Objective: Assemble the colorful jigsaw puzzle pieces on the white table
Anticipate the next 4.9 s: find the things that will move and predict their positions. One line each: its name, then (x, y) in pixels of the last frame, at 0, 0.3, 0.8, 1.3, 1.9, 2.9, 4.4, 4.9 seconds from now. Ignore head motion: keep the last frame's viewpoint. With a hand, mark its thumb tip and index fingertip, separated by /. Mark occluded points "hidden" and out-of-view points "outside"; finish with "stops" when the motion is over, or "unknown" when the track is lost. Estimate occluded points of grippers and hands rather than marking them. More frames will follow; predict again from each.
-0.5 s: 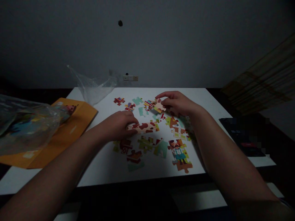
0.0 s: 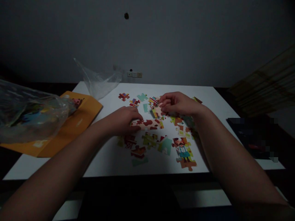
cream, yellow and red puzzle piece: (157, 112) (152, 121) (148, 118) (148, 119) (145, 122) hidden (155, 125) (156, 125)
left hand: (138, 127)/(143, 123) (139, 127)/(142, 122) (139, 124)/(141, 121) (142, 114)/(147, 106) (138, 115)/(137, 119) (138, 132)/(141, 124) (147, 125)/(147, 126) (146, 135)/(150, 135)
right hand: (160, 114)/(159, 107) (155, 122)/(150, 117) (154, 120)/(153, 118) (153, 121)/(151, 116) (145, 121)/(138, 111) (151, 111)/(145, 111) (157, 122)/(153, 121) (157, 125)/(158, 122)

